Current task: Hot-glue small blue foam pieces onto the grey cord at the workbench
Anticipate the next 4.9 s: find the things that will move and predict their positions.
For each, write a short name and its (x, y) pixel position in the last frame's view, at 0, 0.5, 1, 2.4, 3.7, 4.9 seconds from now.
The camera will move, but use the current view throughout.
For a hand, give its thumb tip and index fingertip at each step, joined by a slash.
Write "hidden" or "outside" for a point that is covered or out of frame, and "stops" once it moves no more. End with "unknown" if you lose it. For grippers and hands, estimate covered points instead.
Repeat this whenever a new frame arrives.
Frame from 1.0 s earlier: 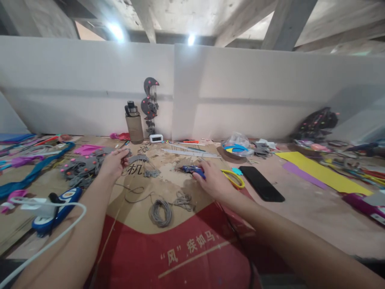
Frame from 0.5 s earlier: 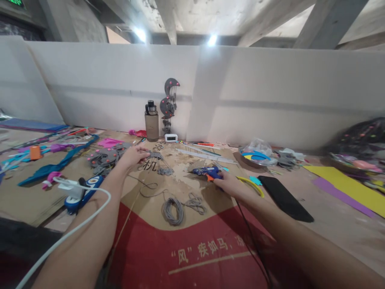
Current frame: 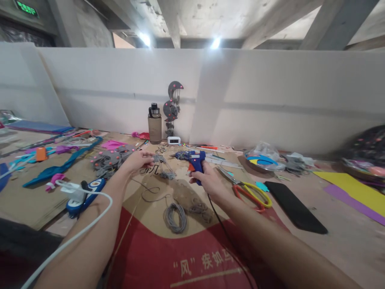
blue hot glue gun: (194, 160) (197, 166) (199, 169) hidden (201, 174) (201, 174)
small grey foam cutout: hidden (159, 169) (164, 156) (182, 162) (155, 168) (156, 169)
left hand: (155, 160)/(155, 156) (159, 169)/(159, 165) (160, 154)/(160, 157) (181, 165)/(176, 161) (152, 170)/(150, 169) (159, 163)/(158, 164)
right hand: (193, 173)/(192, 165) (195, 178)/(194, 171) (202, 179)/(204, 176) (184, 163)/(178, 162) (162, 163)/(160, 165) (161, 162)/(159, 163)

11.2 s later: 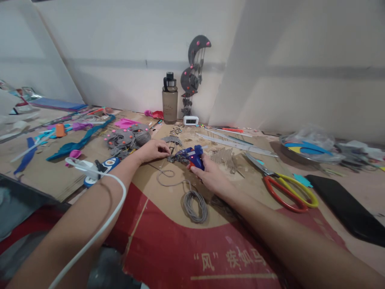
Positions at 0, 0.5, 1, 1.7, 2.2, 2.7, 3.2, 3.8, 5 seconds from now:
left hand: (170, 155)/(170, 155) (169, 155)/(170, 156) (169, 155)/(171, 156) (171, 156)/(173, 155) (172, 162)/(177, 147) (169, 159)/(174, 146) (165, 152)/(166, 150) (169, 159)/(171, 153) (169, 159)/(170, 153)

